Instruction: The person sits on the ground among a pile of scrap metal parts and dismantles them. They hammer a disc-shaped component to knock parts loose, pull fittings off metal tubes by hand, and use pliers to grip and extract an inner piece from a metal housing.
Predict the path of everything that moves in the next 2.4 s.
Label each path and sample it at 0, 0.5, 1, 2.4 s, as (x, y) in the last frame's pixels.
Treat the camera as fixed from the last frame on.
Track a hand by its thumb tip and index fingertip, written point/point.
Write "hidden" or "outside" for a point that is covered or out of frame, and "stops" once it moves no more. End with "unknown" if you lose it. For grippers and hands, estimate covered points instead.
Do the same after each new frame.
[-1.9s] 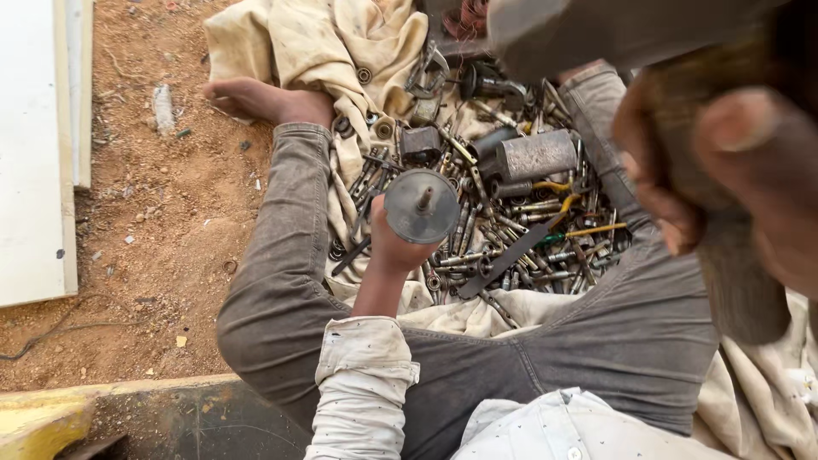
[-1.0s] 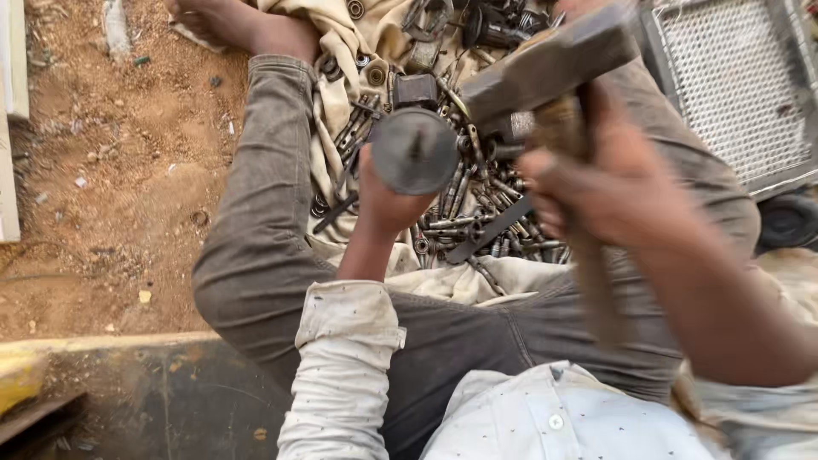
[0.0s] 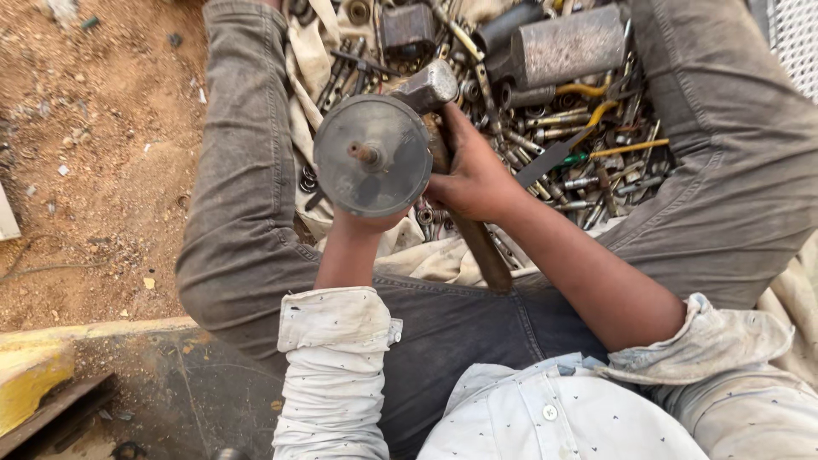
hammer with wooden handle: (444, 160) outside outside (448, 249)
motor rotor with gray disc and shaft: (372, 156) (410, 127) (422, 120) (330, 130)
left hand: (422, 156)/(401, 122) (447, 152)/(431, 107) (453, 144)/(441, 100) (373, 135)/(375, 125)
right hand: (418, 175)/(431, 95) outside (789, 26)/outside (424, 215)/(414, 138)

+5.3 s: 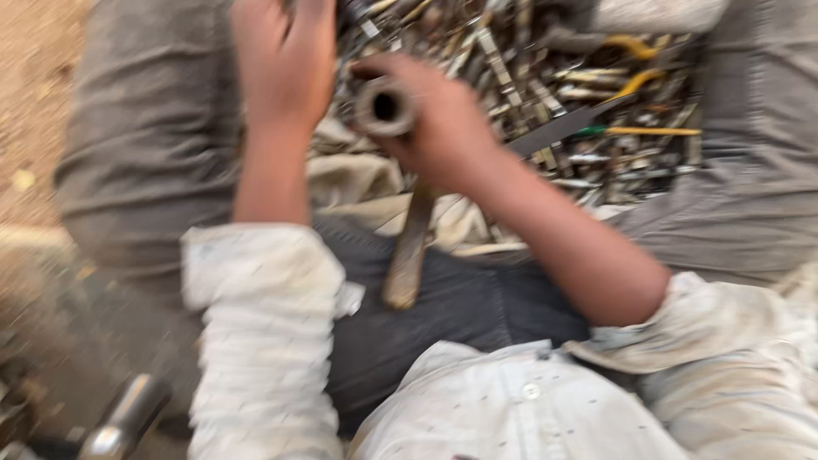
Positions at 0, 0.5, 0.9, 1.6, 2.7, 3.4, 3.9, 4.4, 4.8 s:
hammer with wooden handle: (417, 220) (417, 220) (417, 220) (417, 220) (417, 220) (419, 192) (659, 207) (607, 209) (516, 172)
dark steel pipe: (385, 107) (353, 57) (336, 62) (333, 58) (380, 46) (391, 73) (404, 82) stops
brass spindle with round cream bearing head: hidden hidden hidden hidden (514, 76) (399, 55) (417, 75) stops
right hand: (366, 129)/(371, 67) (523, 150)/(518, 118) (578, 109)/(587, 86) (571, 122)/(587, 64) (470, 103)/(510, 35) (411, 159)/(427, 128) (611, 190)/outside (558, 207)/(582, 90) (493, 167)/(497, 91)

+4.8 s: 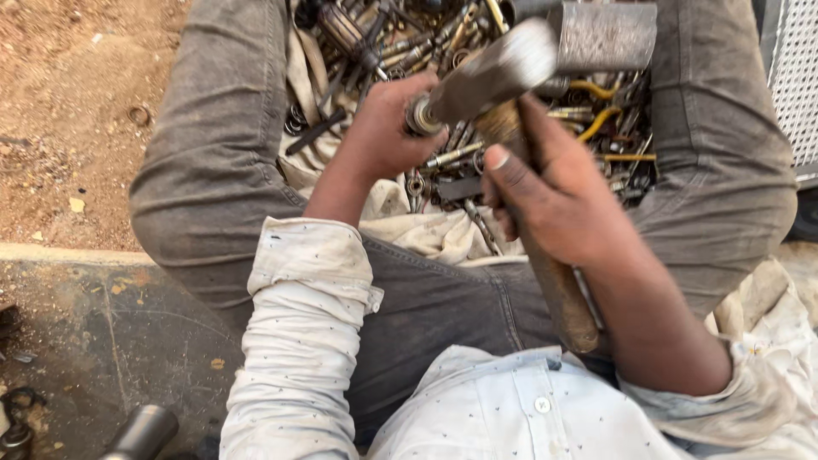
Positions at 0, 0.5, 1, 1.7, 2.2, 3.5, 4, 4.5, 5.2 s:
hammer with wooden handle: (511, 147) (507, 142) (514, 138) (575, 128) (537, 142) (516, 193) stops
dark steel pipe: (415, 118) (425, 123) (417, 106) (420, 109) (409, 111) (400, 132) (431, 121) (401, 137) (397, 105)
brass spindle with round cream bearing head: (427, 114) (440, 122) (429, 104) (433, 104) (425, 105) (413, 150) (438, 134) (395, 153) (378, 94)
flat dark metal file: (460, 189) (460, 189) (460, 189) (460, 189) (460, 189) (460, 189) (460, 189) (460, 189) (499, 177)
left hand: (448, 131)/(450, 97) (455, 136)/(464, 99) (446, 126)/(449, 99) (448, 125)/(447, 99) (444, 133)/(430, 94) (388, 67)/(371, 65) (422, 69)/(452, 104) (419, 77)/(439, 119) (372, 45)/(408, 70)
right hand: (494, 156)/(492, 111) (496, 153)/(495, 103) (498, 158)/(501, 106) (539, 129)/(543, 60) (517, 154)/(548, 94) (413, 167)/(407, 107) (447, 163)/(438, 123) (599, 125)/(607, 104) (533, 208)/(524, 192)

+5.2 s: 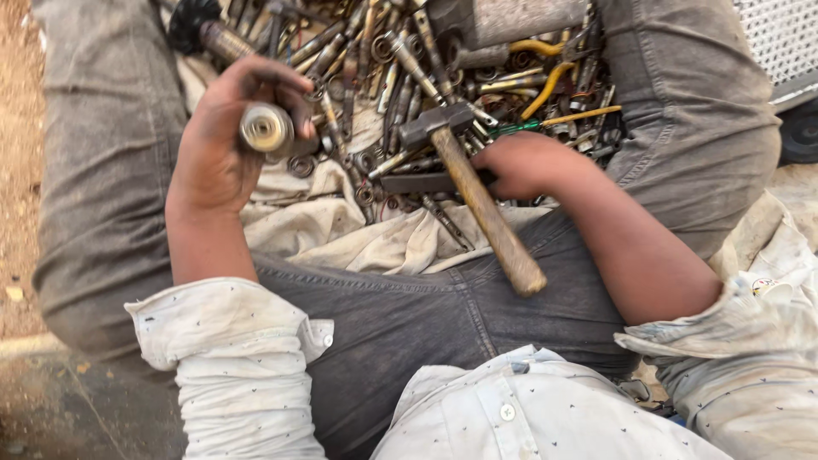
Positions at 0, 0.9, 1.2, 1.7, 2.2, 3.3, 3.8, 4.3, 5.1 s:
hammer with wooden handle: (467, 181) (419, 86) (411, 86) (492, 186) (478, 180) (466, 188) (467, 186) (464, 188) (417, 157)
dark steel pipe: (291, 135) (288, 137) (289, 136) (268, 121) (247, 132) (292, 138) (292, 141) (292, 134) (298, 143)
brass spindle with round cream bearing head: (265, 129) (257, 120) (259, 119) (201, 88) (154, 121) (264, 138) (268, 134) (265, 118) (270, 137)
flat dark metal file: (432, 183) (410, 180) stops
left hand: (231, 82)/(298, 89) (242, 79)/(292, 96) (243, 77)/(288, 90) (263, 105)/(248, 82) (244, 135)/(216, 101) (329, 157)/(308, 108) (334, 164)/(310, 105) (339, 160)/(293, 67) (288, 111)/(317, 118)
right hand: (493, 189)/(482, 172) (409, 127)/(423, 48) (407, 85)/(418, 32) (451, 178)/(463, 139) (455, 180)/(455, 100) (436, 184)/(435, 115) (433, 181)/(431, 111) (433, 180)/(428, 109) (415, 178)/(404, 118)

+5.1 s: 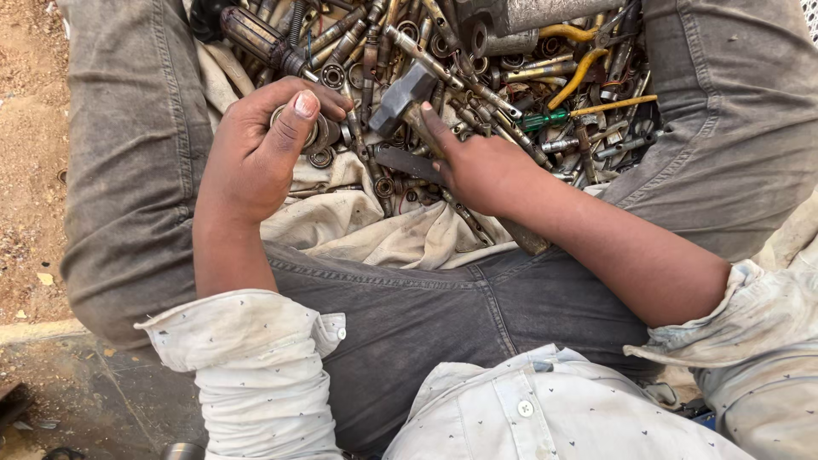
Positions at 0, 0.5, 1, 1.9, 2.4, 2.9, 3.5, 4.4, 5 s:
hammer with wooden handle: (441, 147) (429, 158) (412, 189) (424, 178) (424, 178) (424, 178) (424, 178) (424, 178) (497, 172)
motor rotor with gray disc and shaft: (252, 33) (252, 33) (252, 33) (252, 33) (276, 27) (319, 15) (364, 95) (277, 125) (311, 127)
dark steel pipe: (320, 132) (323, 135) (330, 117) (314, 146) (313, 152) (353, 136) (298, 149) hidden hidden
brass spindle with round cream bearing head: (291, 125) (289, 126) (276, 123) (299, 130) (326, 145) (366, 128) (316, 137) hidden hidden
left hand: (310, 97)/(339, 105) (328, 114)/(337, 113) (324, 110)/(330, 110) (353, 151)/(343, 117) (365, 171)/(346, 132) (386, 159)/(378, 118) (370, 208)/(314, 22) (365, 168)/(222, 84) (380, 154)/(299, 82)
right hand: (437, 169)/(427, 106) (470, 204)/(422, 141) (454, 215)/(413, 183) (458, 102)/(452, 71) unknown

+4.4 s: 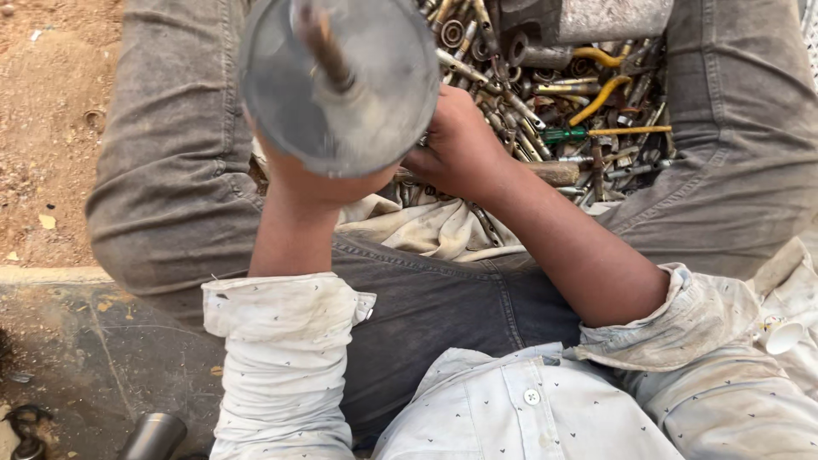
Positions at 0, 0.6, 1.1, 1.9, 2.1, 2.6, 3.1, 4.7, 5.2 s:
hammer with wooden handle: (543, 172) (514, 178) outside (658, 138) (633, 128) hidden hidden (456, 166) (456, 166)
motor rotor with gray disc and shaft: (340, 89) (370, 97) (393, 70) (382, 83) (379, 87) (299, 93) (279, 76) hidden hidden
dark steel pipe: hidden hidden hidden hidden hidden hidden (386, 115) (490, 74) (417, 94)
left hand: (410, 145)/(298, 40) (425, 135)/(366, 53) (447, 80)/(421, 23) (439, 96)/(416, 35) (431, 111)/(403, 40) (381, 106)/(354, 74) (248, 19)/(263, 39) unknown
right hand: (380, 150)/(376, 117) (443, 178)/(432, 158) (793, 145)/(715, 51) (699, 260)/(672, 26) (595, 197)/(565, 7) (404, 181)/(400, 102) (373, 156)/(366, 101) (441, 101)/(463, 63) (411, 125)/(428, 92)

